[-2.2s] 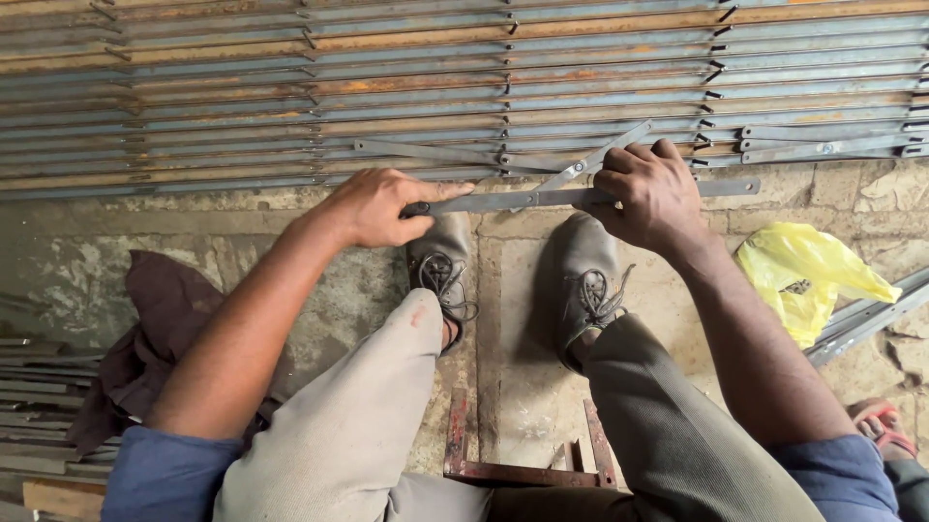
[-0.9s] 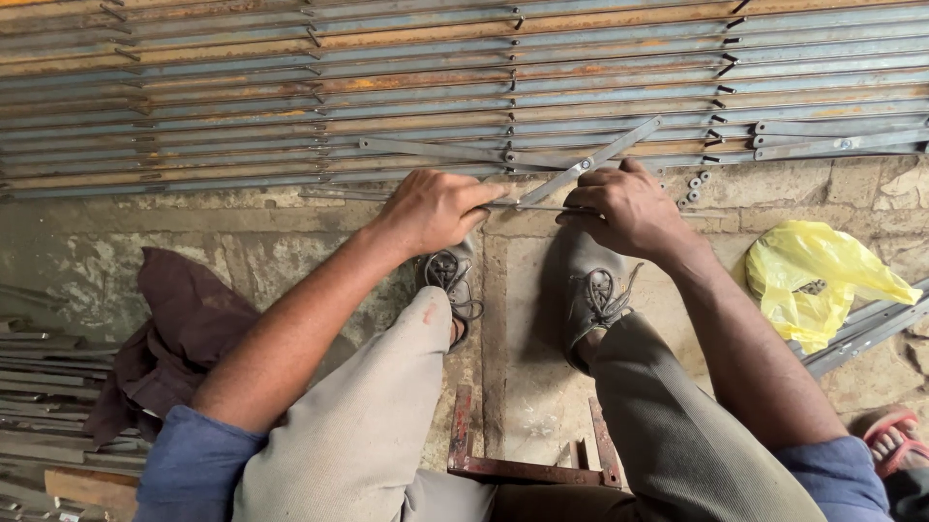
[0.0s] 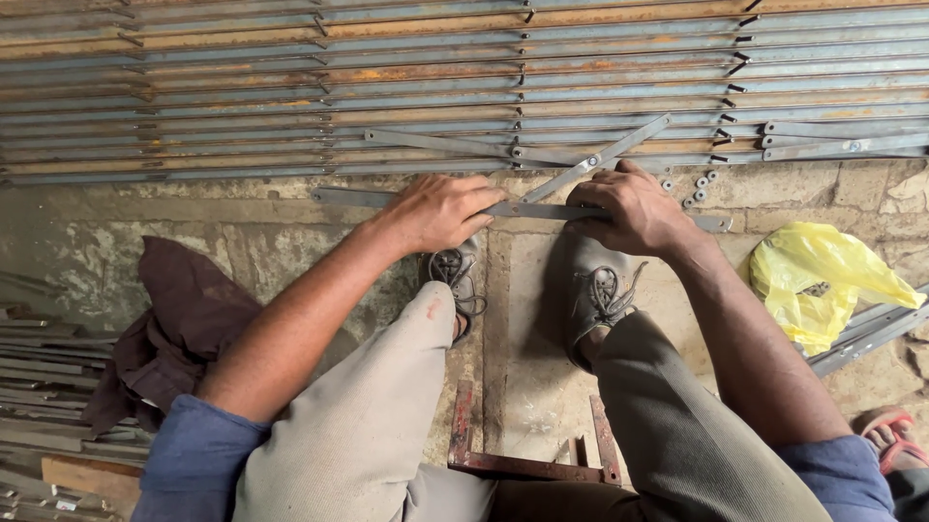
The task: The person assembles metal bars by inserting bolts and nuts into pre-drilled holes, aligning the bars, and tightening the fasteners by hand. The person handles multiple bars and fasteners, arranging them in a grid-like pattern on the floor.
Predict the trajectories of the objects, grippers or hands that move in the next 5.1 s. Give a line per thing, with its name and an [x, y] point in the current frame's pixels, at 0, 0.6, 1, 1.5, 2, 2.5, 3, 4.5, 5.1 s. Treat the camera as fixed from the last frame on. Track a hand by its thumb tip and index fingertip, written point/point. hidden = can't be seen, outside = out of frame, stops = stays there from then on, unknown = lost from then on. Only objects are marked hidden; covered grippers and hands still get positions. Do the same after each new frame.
long grey hinged metal bar: [520, 210] [514, 160] [521, 153] [523, 152] [523, 149] [521, 153] [520, 155] [522, 149] [520, 147]
left hand: [488, 219]/[499, 197] [498, 174]/[490, 151] [502, 172]/[493, 157] [504, 173]/[496, 158] [501, 172]/[492, 158] [505, 170]/[495, 157] [504, 171]/[495, 161] [504, 167]/[494, 152] [503, 166]/[491, 152]
right hand: [574, 231]/[574, 206] [564, 165]/[568, 148] [568, 152]/[563, 134] [568, 149]/[561, 130] [567, 150]/[557, 131] [570, 155]/[562, 141] [571, 157]/[557, 140] [535, 174]/[535, 166] [534, 175]/[533, 167]

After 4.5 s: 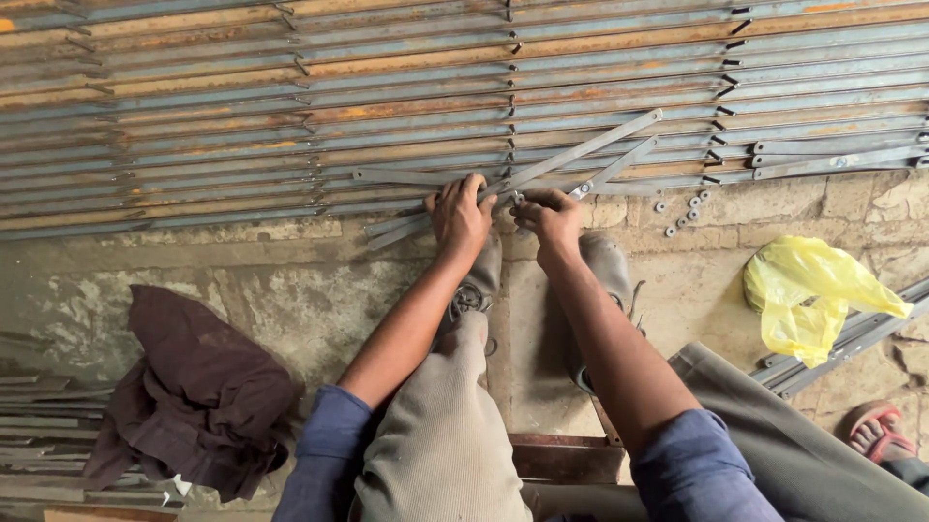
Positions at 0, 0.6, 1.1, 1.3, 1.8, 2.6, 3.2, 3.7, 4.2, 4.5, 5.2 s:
left hand: [493, 198]/[482, 185] [492, 197]/[478, 185] [493, 197]/[480, 185] [491, 196]/[480, 189] [495, 201]/[502, 203] [498, 201]/[501, 212] [499, 203]/[503, 211] [495, 204]/[499, 208] [500, 204]/[500, 218] [412, 231]/[398, 174] [424, 213]/[407, 174]
right hand: [525, 203]/[524, 195] [523, 204]/[521, 196] [539, 202]/[552, 196] [557, 213]/[576, 208] [541, 211]/[538, 209] [538, 206]/[540, 202] [541, 203]/[542, 198] [537, 200]/[538, 199] [531, 195]/[536, 212] [611, 196]/[622, 136] [527, 189]/[564, 165]

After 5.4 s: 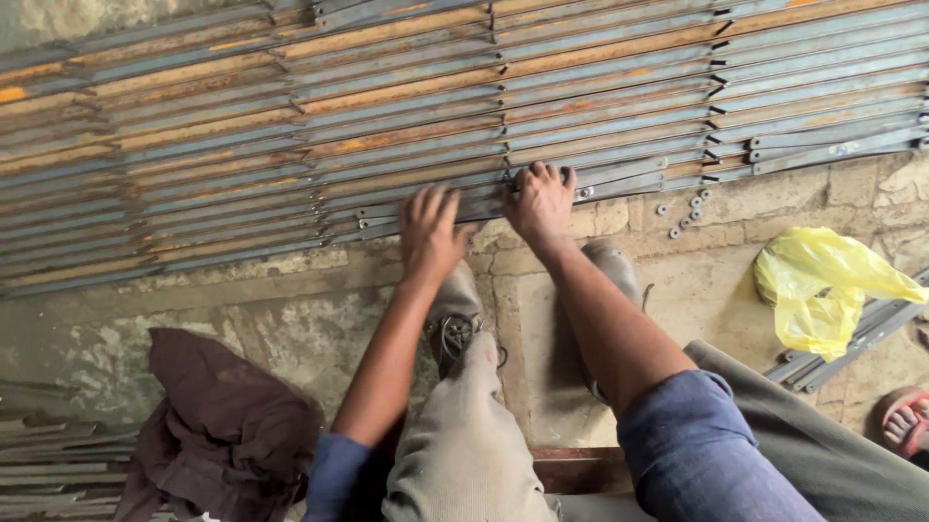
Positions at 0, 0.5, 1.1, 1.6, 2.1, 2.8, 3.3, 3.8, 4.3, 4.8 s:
long grey hinged metal bar: [496, 199] [500, 195] [520, 174] stops
bundle of grey flat metal bars: [865, 331] [865, 331] [865, 331] outside outside [916, 416] [918, 401] [550, 32] [315, 265] [262, 259]
left hand: [474, 230]/[454, 190] [501, 238]/[489, 180] [434, 234]/[406, 169] [327, 297]/[312, 234] [320, 373]/[283, 304] [276, 386]/[236, 324] [181, 416]/[132, 399] [287, 410]/[212, 398] [304, 422]/[276, 417] [298, 408]/[280, 403]
right hand: [499, 191]/[519, 184] [503, 187]/[514, 177] outside [839, 360]/[895, 389] [827, 331]/[891, 361] [797, 419]/[806, 420] [758, 363]/[776, 355] [605, 286]/[610, 259] [408, 291]/[398, 266] [356, 284]/[333, 254]

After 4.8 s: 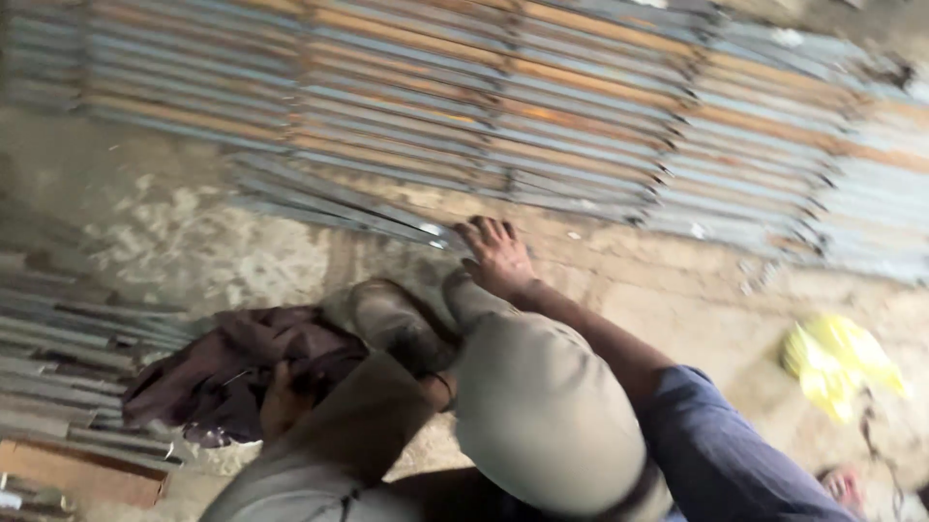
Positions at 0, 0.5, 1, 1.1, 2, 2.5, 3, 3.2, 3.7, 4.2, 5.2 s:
bundle of grey flat metal bars: [348, 203] [436, 214] stops
small steel washer: hidden [766, 276] [650, 227] [636, 219] [680, 182] [700, 194] hidden hidden hidden hidden hidden
handful of steel washers: [755, 273] [755, 273] [755, 273] [755, 273] [755, 273] [755, 273] [787, 264] [782, 272] [779, 261] [777, 279] [449, 42]
left hand: [325, 370]/[303, 358] [268, 343]/[245, 326] [200, 294]/[159, 266] [238, 301]/[205, 267] [269, 324]/[249, 281] [266, 330]/[250, 286] [281, 314]/[262, 284] [281, 336]/[261, 312] [261, 420]/[218, 389] [342, 264]/[295, 231] [404, 213]/[409, 200]
right hand: [471, 265]/[466, 227] [714, 277]/[731, 261] [654, 231]/[650, 215] [650, 224]/[643, 208] [693, 198]/[670, 183] [716, 206]/[693, 188] [790, 274]/[808, 261] [784, 272]/[800, 265] [766, 271]/[768, 272] [791, 274]/[785, 271] outside/[425, 21]

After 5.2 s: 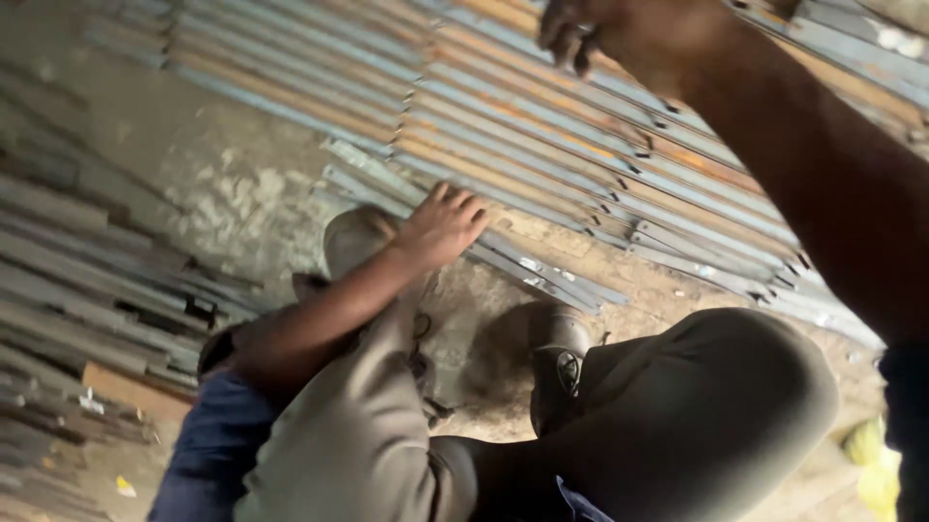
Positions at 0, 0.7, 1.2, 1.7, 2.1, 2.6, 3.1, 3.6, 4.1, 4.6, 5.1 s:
long grey hinged metal bar: [462, 225] [536, 204] [509, 123] [496, 111] [495, 110] [503, 105] [530, 125] [536, 129] [540, 116] [556, 107] [573, 97]
left hand: [470, 228]/[478, 212] [546, 233]/[554, 199] [505, 143]/[520, 97] [498, 130]/[511, 86] [503, 143]/[504, 89] [511, 124]/[524, 82] [527, 156]/[530, 107] [533, 157]/[526, 116] [549, 148]/[564, 85] [578, 132]/[568, 91] [555, 111]/[569, 75]
right hand: outside/[546, 13] [805, 225]/[776, 219] [712, 218]/[729, 188] [715, 204]/[738, 190] [742, 210]/[750, 191] [762, 188]/[759, 188] [805, 185]/[773, 191] [815, 168]/[786, 206] [854, 164]/[812, 210] [856, 179]/[814, 220] [837, 214]/[819, 163]

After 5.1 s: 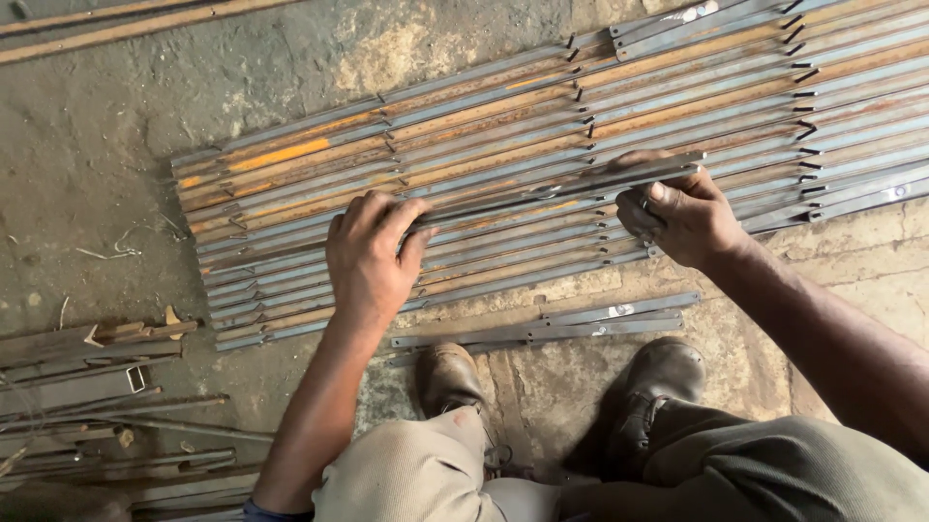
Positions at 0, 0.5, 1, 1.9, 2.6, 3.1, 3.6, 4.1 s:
long grey hinged metal bar: [433, 218] [446, 220] [461, 212] [467, 223] [463, 232] [467, 211] [468, 217] [461, 208]
left hand: [433, 229]/[423, 207] [452, 229]/[441, 211] [495, 237]/[503, 229] [429, 246]/[428, 207] [391, 201]/[367, 160] [431, 292]/[404, 175] [442, 240]/[440, 207] [433, 228]/[430, 201]
right hand: [657, 189]/[622, 166] [649, 179]/[618, 163] [535, 299]/[546, 279] [555, 217]/[554, 194] [556, 208]/[542, 201] [561, 210]/[572, 190] [559, 211]/[575, 190] [535, 200]/[543, 177]

